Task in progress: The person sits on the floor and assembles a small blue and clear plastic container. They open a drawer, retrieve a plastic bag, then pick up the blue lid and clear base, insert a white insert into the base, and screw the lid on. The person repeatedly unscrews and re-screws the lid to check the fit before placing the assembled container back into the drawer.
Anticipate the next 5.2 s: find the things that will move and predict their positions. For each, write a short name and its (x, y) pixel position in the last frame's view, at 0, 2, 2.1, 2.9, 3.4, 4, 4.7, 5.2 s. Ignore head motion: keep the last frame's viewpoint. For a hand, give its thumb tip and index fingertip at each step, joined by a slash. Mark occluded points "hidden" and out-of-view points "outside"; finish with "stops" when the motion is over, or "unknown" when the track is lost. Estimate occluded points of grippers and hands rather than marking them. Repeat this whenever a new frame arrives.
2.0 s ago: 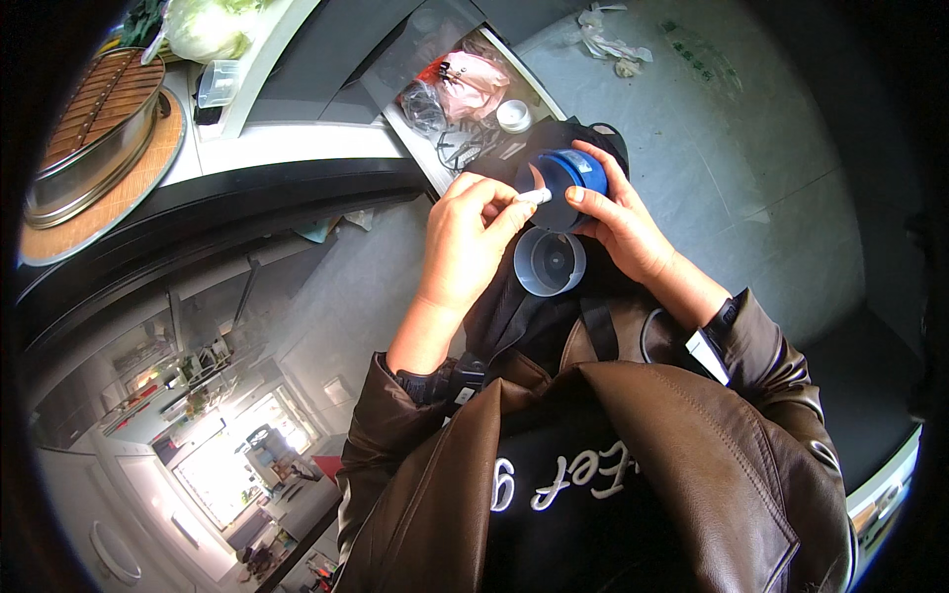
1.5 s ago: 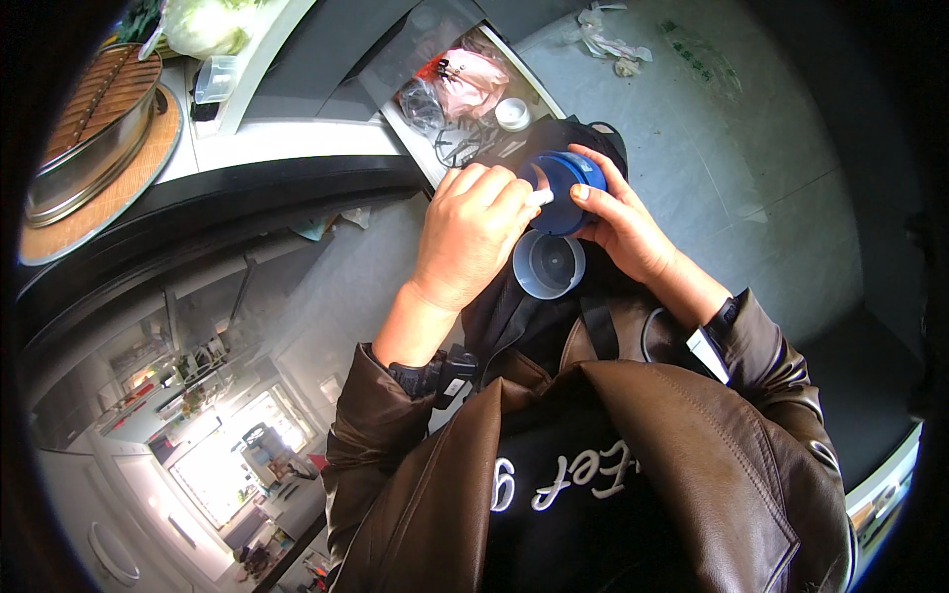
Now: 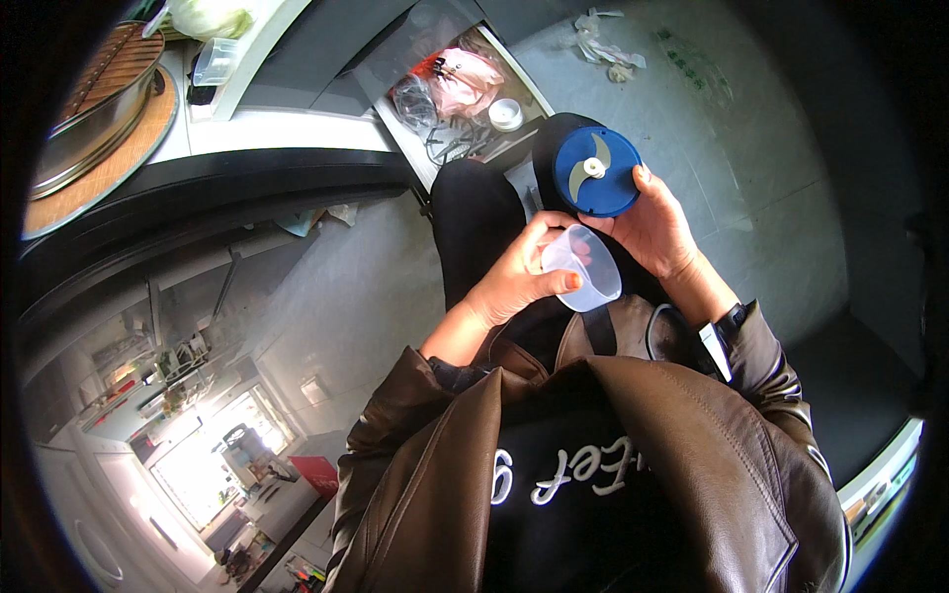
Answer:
blue chopper motor lid: (598, 172) (567, 183) (567, 183) (578, 187) (587, 204) (584, 209) (579, 211) (576, 202)
small clear plastic cup: (581, 268) (504, 198) (504, 197) (520, 198) (546, 212) (504, 185) (292, 20) outside
chopper blade with white shaft: (593, 168) (501, 202) (501, 202) hidden hidden hidden (579, 217) (580, 211)
left hand: (577, 280)/(574, 221) (548, 219)/(478, 156) (546, 218)/(478, 157) (569, 227)/(502, 162) (586, 250)/(555, 160) (558, 219)/(498, 118) (252, 49)/(317, 19) (264, 12)/(310, 9)
right hand: (638, 166)/(601, 145) (566, 206)/(573, 142) (564, 209)/(574, 142) (567, 213)/(578, 151) (597, 178)/(560, 172) (604, 170)/(553, 171) (608, 166)/(560, 170) (605, 156)/(556, 164)

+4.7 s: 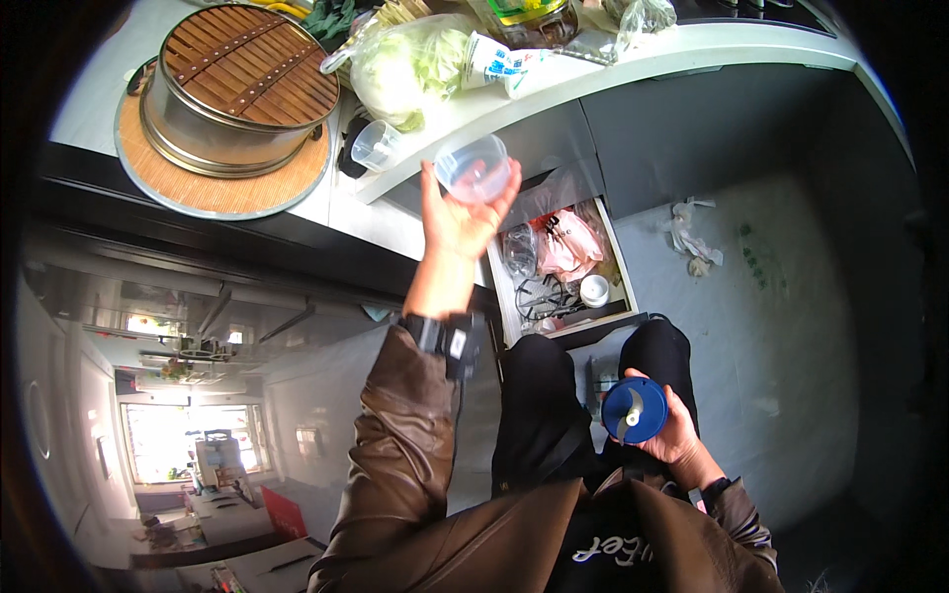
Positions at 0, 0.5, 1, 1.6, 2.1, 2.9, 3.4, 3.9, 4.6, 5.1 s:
blue chopper motor lid: (635, 411) (635, 405) (637, 394) (639, 393) (634, 397) (636, 390) (635, 392) (641, 385) (633, 399) (634, 392)
small clear plastic cup: (473, 169) (453, 110) stops
large clear chopper cup with inner blade: (377, 145) (377, 145) (377, 145) (377, 145) (377, 145) (374, 145) (368, 168) (525, 343) (579, 461) (582, 454)
chopper blade with white shaft: (633, 415) (636, 412) (633, 398) (624, 399) (625, 398) (633, 394) (629, 395) (633, 384) (613, 402) (616, 404)
left hand: (422, 164)/(483, 162) (435, 121)/(471, 135) (565, 317)/(574, 308) (622, 410)/(628, 391) (605, 364)/(596, 329) (397, 139)/(350, 154) (402, 178)/(341, 167) (538, 378)/(506, 304) (562, 491)/(596, 412) (551, 468)/(605, 412)
right hand: (669, 381)/(630, 371) (670, 375)/(629, 366) (673, 370)/(630, 363) (673, 384)/(630, 367) (668, 392)/(634, 363) (670, 380)/(635, 356) (669, 384)/(633, 357) (675, 382)/(643, 355) (658, 404)/(641, 357) (667, 396)/(644, 351)

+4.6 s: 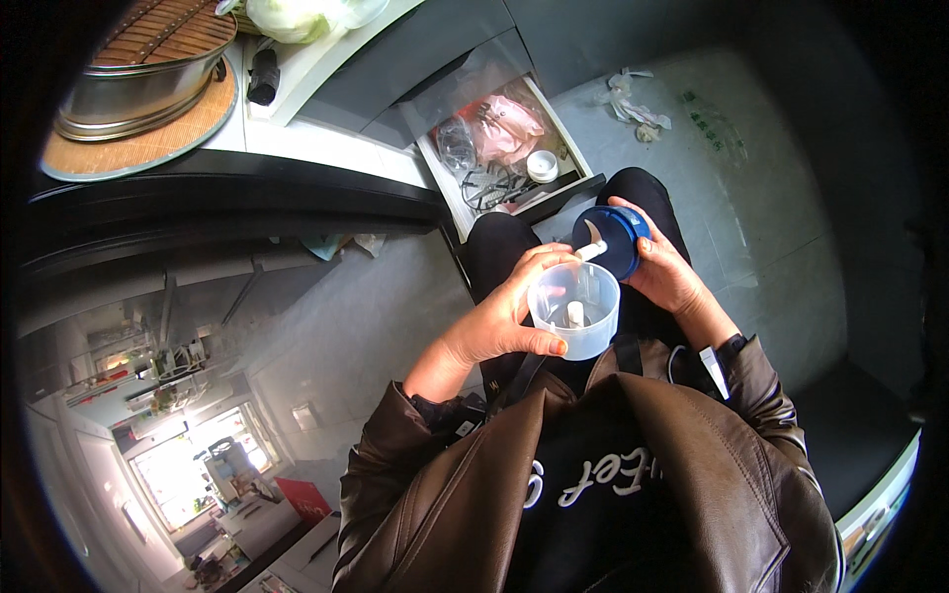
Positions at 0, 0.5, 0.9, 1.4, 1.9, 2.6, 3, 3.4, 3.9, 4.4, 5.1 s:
blue chopper motor lid: (612, 242) (612, 233) (618, 226) (612, 224) (611, 221) (593, 220) (603, 223) stops
large clear chopper cup with inner blade: (574, 310) (575, 292) (551, 259) (291, 67) (291, 66) (527, 239) (567, 234) (566, 231) stops
chopper blade with white shaft: (592, 249) (598, 233) (581, 193) hidden hidden (296, 57) stops
left hand: (563, 353)/(577, 258) (544, 320)/(587, 255) (517, 306)/(559, 213) (269, 101)/(292, 68) (281, 79)/(283, 70) (533, 287)/(529, 202) (584, 236)/(554, 207) (578, 202)/(563, 207) (566, 203)/(566, 210) (576, 222)/(553, 188) (581, 229)/(554, 197)
right hand: (644, 237)/(610, 200) (651, 227)/(611, 193) (653, 217)/(614, 190) (648, 213)/(611, 191) (645, 209)/(610, 190) (611, 217)/(601, 182) (597, 233)/(597, 192) (605, 222)/(598, 191) (604, 220)/(599, 189) (605, 223)/(602, 190) (594, 247)/(602, 194)

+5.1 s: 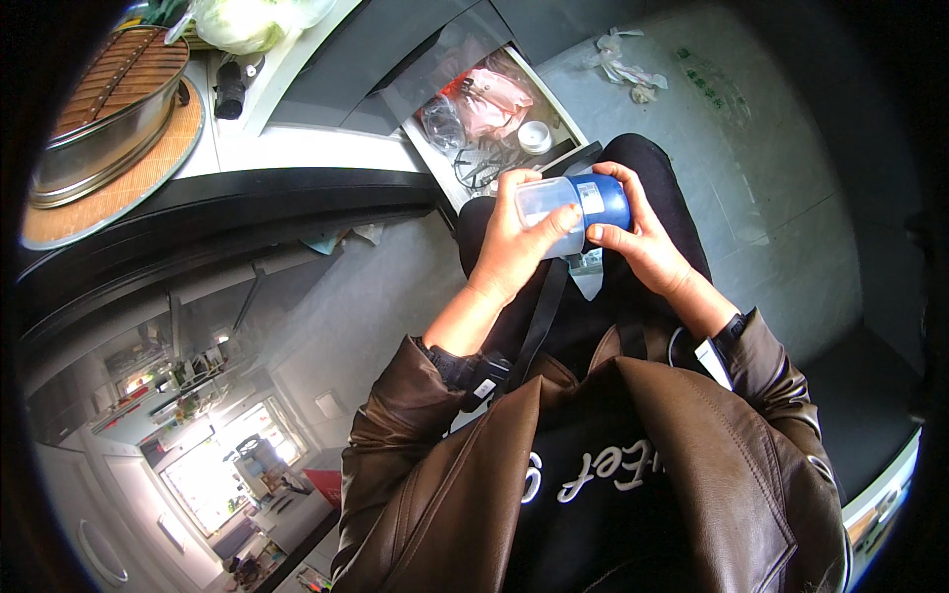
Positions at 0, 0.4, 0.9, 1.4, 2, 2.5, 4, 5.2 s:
blue chopper motor lid: (602, 208) (600, 232) (601, 228) stops
large clear chopper cup with inner blade: (549, 216) (554, 243) (558, 246) (552, 243) (557, 240) (552, 240) (548, 231) (547, 233)
left hand: (574, 211)/(542, 177) (563, 252)/(540, 192) (529, 217)/(555, 218) (519, 201)/(558, 217) (531, 209)/(556, 215) (525, 205)/(554, 213) (551, 227)/(536, 189) (547, 223)/(540, 203)
right hand: (589, 231)/(594, 170) (594, 235)/(590, 196) (589, 248)/(588, 199) (587, 260)/(587, 197) (597, 235)/(589, 195) (588, 248)/(588, 196) stops

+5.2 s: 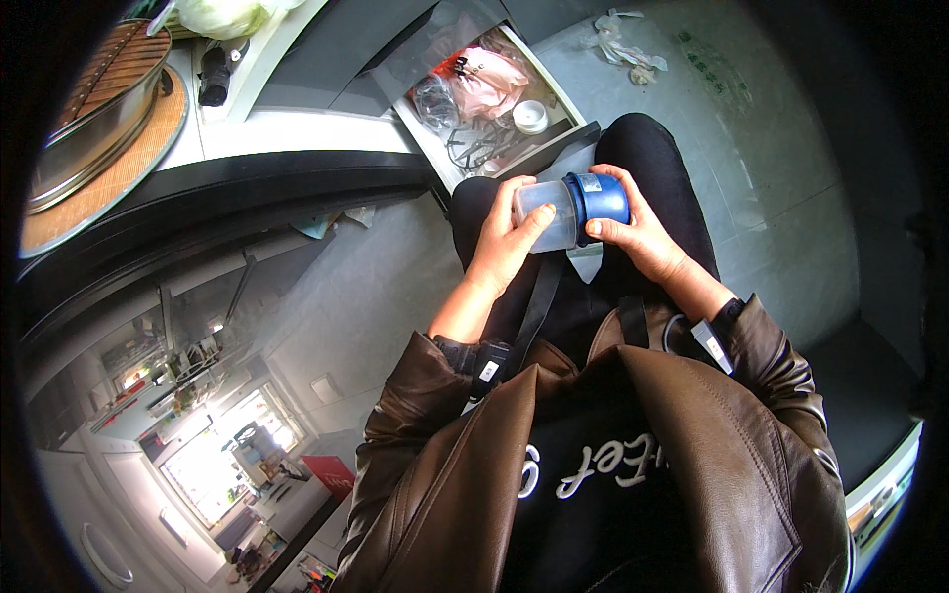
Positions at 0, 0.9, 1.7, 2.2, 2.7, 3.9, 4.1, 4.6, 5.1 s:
blue chopper motor lid: (599, 205) (593, 215) (598, 215) (603, 212) (618, 212) (640, 193) (649, 199) (647, 208) (636, 200)
large clear chopper cup with inner blade: (544, 215) (543, 226) (553, 225) (558, 221) (576, 215) (582, 223) (588, 232) (593, 241) (581, 231)
left hand: (545, 204)/(537, 183) (528, 192)/(543, 204) (540, 194)/(547, 201) (547, 191)/(548, 192) (600, 231)/(557, 175) (623, 280)/(549, 176) (623, 279)/(549, 183) (630, 288)/(565, 188) (626, 281)/(552, 182)
right hand: (584, 230)/(590, 174) (577, 252)/(584, 178) (581, 247)/(585, 180) (584, 233)/(590, 178) (612, 207)/(594, 180) (669, 204)/(632, 122) (679, 224)/(637, 125) (673, 213)/(630, 143) (647, 216)/(642, 143)

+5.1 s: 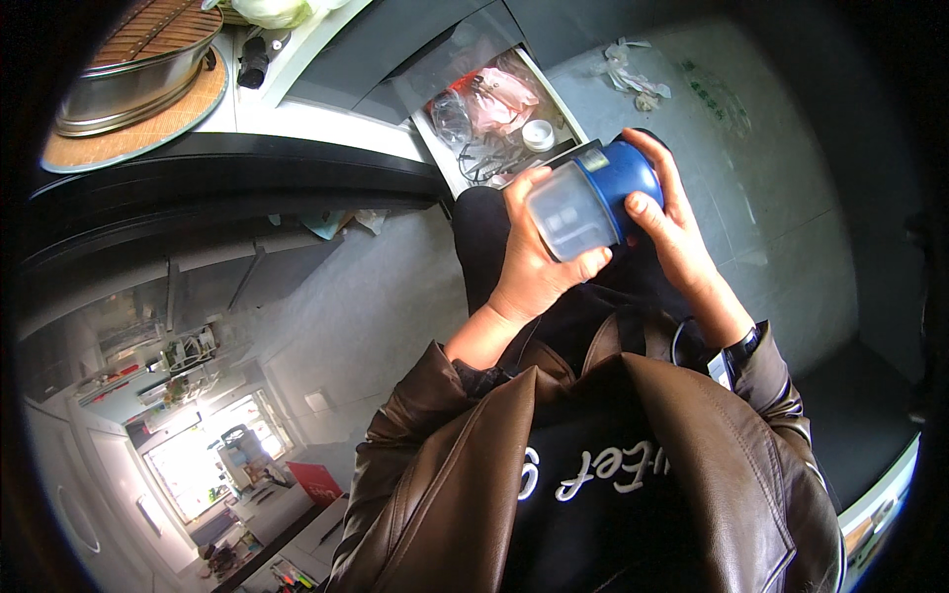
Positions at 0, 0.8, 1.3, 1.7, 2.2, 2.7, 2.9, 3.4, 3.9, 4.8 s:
blue chopper motor lid: (620, 184) (627, 163) (633, 162) (619, 175) (618, 183) (630, 173) (634, 168) (639, 162) (650, 162) (551, 174)
large clear chopper cup with inner blade: (569, 212) (582, 205) (589, 202) (566, 218) (559, 226) (573, 215) (582, 210) (591, 204) (603, 208) (537, 275)
left hand: (611, 259)/(546, 170) (619, 261)/(544, 161) (620, 258)/(550, 160) (612, 268)/(541, 162) (612, 268)/(537, 166) (614, 262)/(548, 159) (619, 260)/(555, 158) (622, 255)/(556, 154) (637, 270)/(550, 158) (609, 312)/(461, 248)
right hand: (627, 192)/(627, 139) (649, 179)/(654, 144) (658, 175)/(658, 141) (619, 228)/(667, 132) (607, 245)/(649, 160) (630, 226)/(665, 144) (649, 200)/(668, 139) (662, 186)/(672, 136) (693, 181)/(673, 136) (635, 181)/(556, 124)

